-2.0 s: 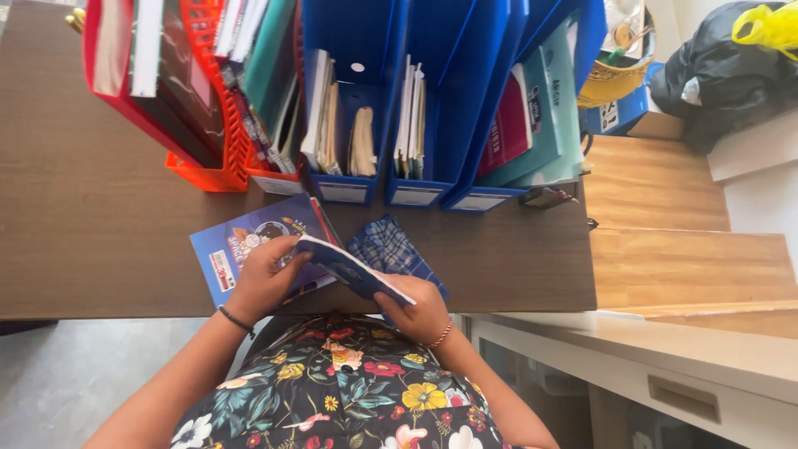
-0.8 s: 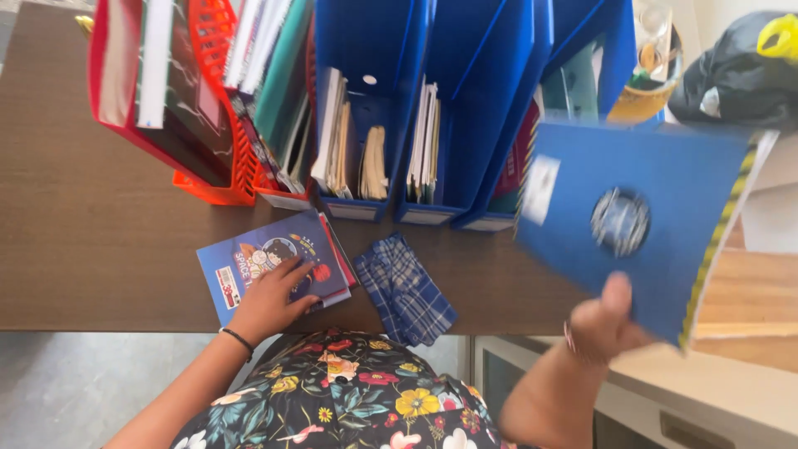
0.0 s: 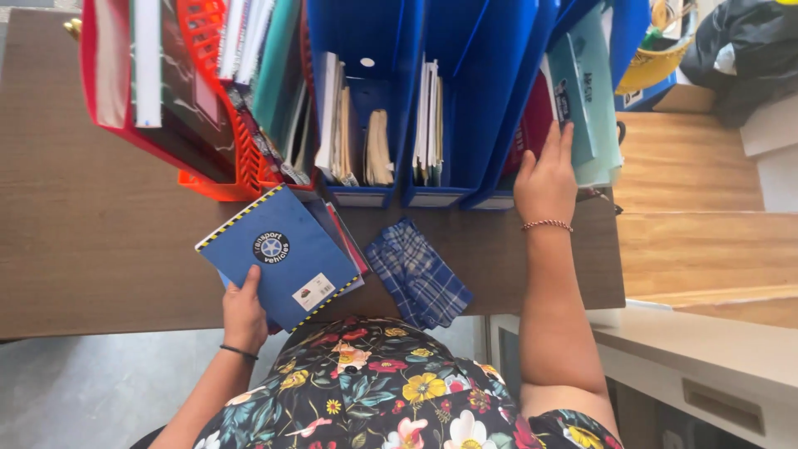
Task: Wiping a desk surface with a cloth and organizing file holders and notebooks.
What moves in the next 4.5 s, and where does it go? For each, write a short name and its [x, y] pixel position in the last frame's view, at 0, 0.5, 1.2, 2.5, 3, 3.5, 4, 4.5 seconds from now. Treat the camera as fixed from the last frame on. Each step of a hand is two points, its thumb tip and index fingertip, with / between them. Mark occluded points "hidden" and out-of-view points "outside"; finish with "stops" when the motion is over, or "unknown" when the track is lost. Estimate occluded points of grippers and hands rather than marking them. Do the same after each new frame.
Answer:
crimson paperback book: [535, 118] [525, 131] [609, 214] [395, 280] [448, 273] [473, 296] [485, 299] [581, 242]
left hand: [257, 263]/[255, 258] [265, 267]/[243, 261] [347, 277]/[348, 238] [378, 282]/[374, 240] [416, 267]/[402, 206] [418, 286]/[426, 272] [408, 277]/[411, 268] [428, 221]/[426, 197]
right hand: [531, 152]/[554, 121] [519, 141]/[532, 130] [669, 279]/[662, 267] [449, 289]/[470, 251] [467, 308]/[464, 282] [512, 335]/[511, 320] [556, 324]/[550, 308] [667, 283]/[678, 270]

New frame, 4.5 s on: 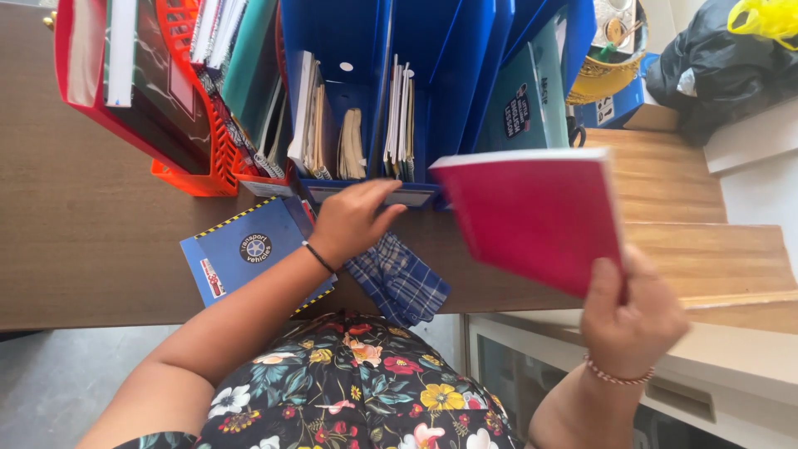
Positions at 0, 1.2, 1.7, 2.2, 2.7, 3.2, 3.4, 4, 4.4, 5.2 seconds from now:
blue notebook with wheel logo and yellow-black striped edges: [259, 256] [259, 256] [259, 256] [259, 256] [259, 256] [259, 256] [264, 263] [274, 267] [258, 262] [271, 277]
crimson paperback book: [536, 218] [489, 149] [493, 143] stops
left hand: [401, 209]/[399, 186] [386, 231]/[387, 185] [384, 236]/[390, 191] [375, 247]/[382, 206] [277, 256]/[263, 219] [205, 276]/[200, 270] [228, 285]/[224, 274] [228, 278]/[225, 263] [197, 263]/[197, 255] [211, 253]/[212, 243]
right hand: [614, 258]/[624, 246] [502, 142]/[515, 107] [515, 160]/[515, 122] [521, 163]/[517, 138] [507, 170]/[514, 140] [362, 268]/[370, 252] [316, 293]/[337, 269] [334, 297]/[344, 280] [302, 292]/[302, 268] [324, 293]/[320, 283]

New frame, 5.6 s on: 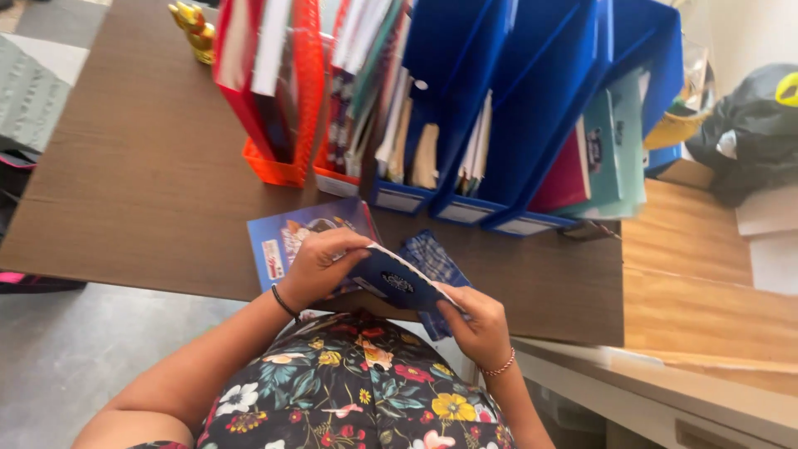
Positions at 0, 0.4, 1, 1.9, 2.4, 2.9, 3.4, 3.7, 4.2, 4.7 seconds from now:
blue notebook with wheel logo and yellow-black striped edges: [401, 282] [458, 292] [691, 175] [558, 181] [552, 189] stops
Space Travel astronaut notebook: [299, 243] [299, 243] [299, 243] [299, 243] [299, 243] [314, 251] [312, 255] [307, 258] [318, 262] [316, 262]
left hand: [370, 252]/[374, 245] [403, 274]/[401, 275] [364, 271]/[363, 256] [364, 286]/[365, 264] [299, 264]/[282, 228] [278, 261]/[251, 231] [269, 264]/[253, 248] [272, 256]/[271, 247] [273, 238]/[275, 221] [287, 244]/[295, 237]
right hand: [438, 302]/[433, 287] [516, 316]/[510, 303] [729, 244]/[724, 241] [553, 202]/[567, 170] [550, 221]/[558, 206] [346, 300]/[333, 261] [332, 305]/[318, 273] [321, 307]/[301, 278] [339, 287]/[338, 263] [351, 293]/[347, 272]

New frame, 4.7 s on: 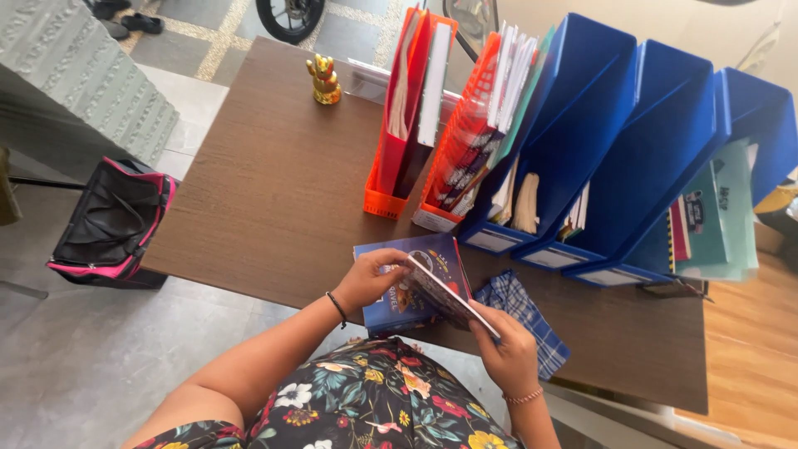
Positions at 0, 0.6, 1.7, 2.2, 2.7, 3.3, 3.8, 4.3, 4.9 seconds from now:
Space Travel astronaut notebook: [446, 292] [437, 288] outside [672, 227] [665, 225] [655, 221] [657, 220] [659, 220] [660, 232]
left hand: [404, 271]/[412, 265] [399, 279]/[401, 267] [447, 295]/[449, 280] [443, 313]/[446, 289] stops
right hand: [475, 324]/[473, 304] [484, 318]/[479, 307] outside [683, 243]/[692, 229] [652, 255]/[673, 224] [649, 241]/[674, 239] [645, 231]/[671, 223] [645, 220]/[671, 204] [651, 233]/[681, 194]

